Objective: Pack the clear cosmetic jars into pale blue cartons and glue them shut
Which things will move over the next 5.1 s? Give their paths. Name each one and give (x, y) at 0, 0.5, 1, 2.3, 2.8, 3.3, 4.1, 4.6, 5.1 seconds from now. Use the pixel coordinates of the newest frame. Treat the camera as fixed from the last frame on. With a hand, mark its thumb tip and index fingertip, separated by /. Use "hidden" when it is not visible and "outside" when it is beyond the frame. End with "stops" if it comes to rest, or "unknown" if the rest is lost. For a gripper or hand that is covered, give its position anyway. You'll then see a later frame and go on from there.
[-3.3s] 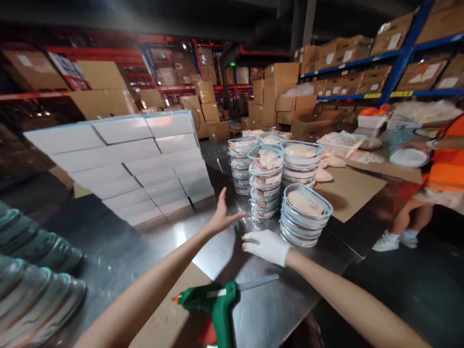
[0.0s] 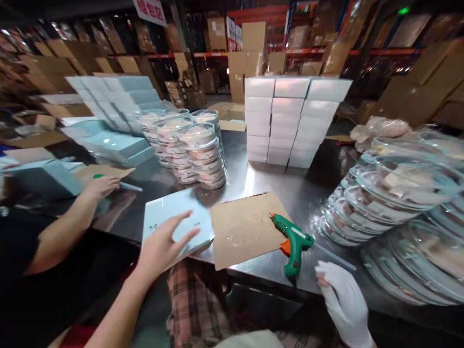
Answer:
green hot glue gun: (294, 240) (294, 240) (294, 240) (294, 240) (294, 240) (294, 240) (306, 239) (276, 310) (316, 280)
pale blue carton: (178, 222) (119, 246) (224, 303) (234, 316) (244, 284) (258, 302) (242, 284) (259, 286) (251, 283)
left hand: (194, 225)/(189, 209) (111, 242)/(90, 234) (198, 316)/(209, 304) outside/(232, 288) unknown
right hand: (324, 279)/(317, 274) (279, 273)/(272, 259) (264, 279)/(261, 273) outside (267, 324)/(285, 272) (282, 290)/(292, 276) (290, 257)/(293, 264) (272, 303)/(272, 304) (297, 282)/(300, 288)

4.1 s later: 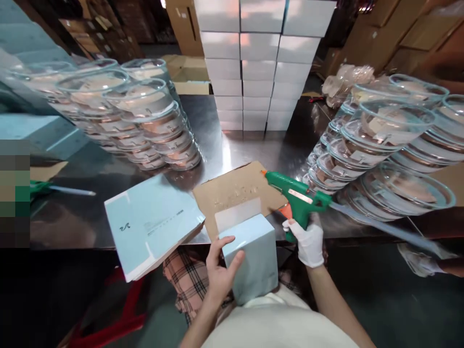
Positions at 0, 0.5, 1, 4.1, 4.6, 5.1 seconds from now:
green hot glue gun: (299, 197) (284, 263) (311, 228) hidden (293, 198) (293, 198)
pale blue carton: (250, 256) (266, 252) (257, 253) (251, 227) (257, 236) (256, 233)
clear round cosmetic jar: (413, 187) (413, 187) (413, 187) (290, 181) (256, 233) hidden
left hand: (240, 250)/(234, 241) (262, 247)/(257, 237) (250, 249)/(242, 239) (248, 239)/(238, 215) unknown
right hand: (287, 217)/(290, 222) (280, 260)/(280, 261) (297, 235)/(298, 238) (296, 235)/(259, 240) (287, 245)/(281, 211) (293, 211)/(296, 217)

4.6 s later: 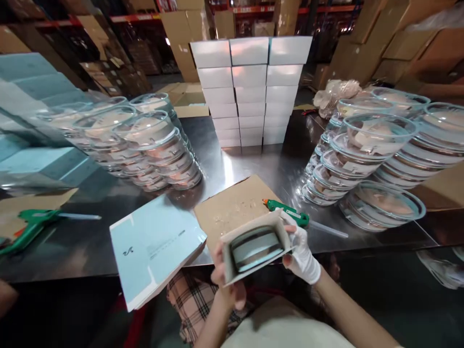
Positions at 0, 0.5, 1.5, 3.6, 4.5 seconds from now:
green hot glue gun: (289, 213) (289, 213) (281, 267) (290, 222) (290, 222)
pale blue carton: (255, 255) (256, 251) (264, 267) (277, 176) (279, 166)
pale blue carton: (156, 245) (156, 245) (156, 245) (156, 245) (129, 260)
right hand: (286, 264)/(278, 228) (292, 226)/(296, 232) (276, 275)/(280, 274) (338, 230)/(333, 217) (288, 235)/(282, 228)

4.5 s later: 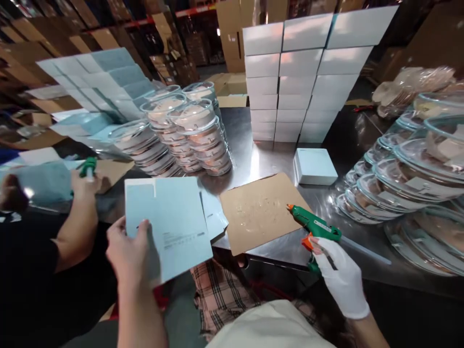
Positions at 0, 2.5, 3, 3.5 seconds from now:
green hot glue gun: (315, 227) (369, 257) (320, 275) (315, 226)
pale blue carton: (168, 227) (278, 275) (285, 279) (275, 275)
left hand: (151, 215)/(133, 213) (272, 258)/(266, 245) (282, 265)/(275, 250) (260, 262)/(255, 248)
right hand: (315, 246)/(309, 236) (327, 266)/(323, 264) (310, 280)/(318, 287) (312, 229)/(309, 241)

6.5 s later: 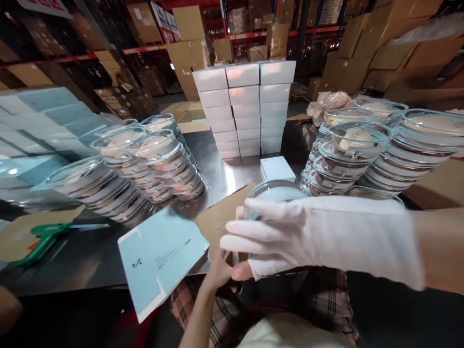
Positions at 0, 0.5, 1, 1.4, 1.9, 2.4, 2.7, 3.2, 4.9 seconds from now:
green hot glue gun: hidden (295, 215) (295, 215) (287, 222) (302, 227) (280, 256) (297, 224) (281, 210) (281, 210)
pale blue carton: hidden (261, 241) (259, 242) (250, 247) (257, 265) (260, 265) (252, 265) (262, 273) hidden
clear round cosmetic jar: (274, 198) (261, 243) hidden hidden hidden hidden hidden hidden hidden
right hand: (279, 229)/(259, 223) (275, 255)/(278, 220) (275, 223)/(280, 209) (285, 232)/(293, 234) (288, 247)/(287, 243) (279, 267)/(282, 266) (290, 236)/(289, 241) (271, 229)/(267, 221) (268, 177)/(273, 170)

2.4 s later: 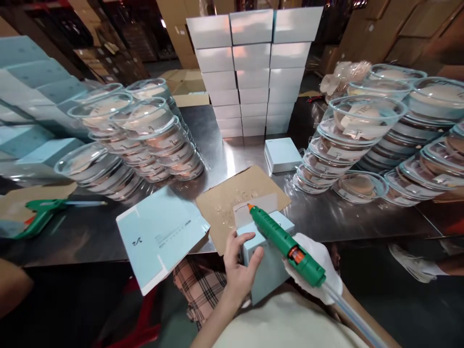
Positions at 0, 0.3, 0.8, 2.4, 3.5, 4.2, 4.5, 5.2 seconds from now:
green hot glue gun: (287, 246) (307, 212) (295, 199) (295, 199) (295, 199) (300, 210) (289, 206) (287, 209)
brown cardboard sheet: (233, 201) (233, 201) (233, 201) (233, 201) (233, 201) (244, 208) (247, 212) (249, 209)
pale blue carton: (283, 155) (283, 155) (283, 155) (287, 151) (290, 143) (287, 146) stops
pale blue carton: (265, 253) (258, 253) (268, 263) hidden (262, 146) stops
pale blue carton: (162, 235) (162, 235) (162, 235) (162, 235) (162, 235) (162, 235) (162, 235) (131, 245)
left hand: (257, 247)/(252, 238) (247, 248)/(241, 240) (249, 257)/(244, 246) unknown
right hand: (283, 254)/(287, 253) (295, 224)/(293, 228) (278, 217)/(272, 208) (274, 160)/(279, 153) (276, 159)/(278, 149) (297, 222)/(301, 224) (292, 220)/(295, 219) (304, 219)/(307, 214)

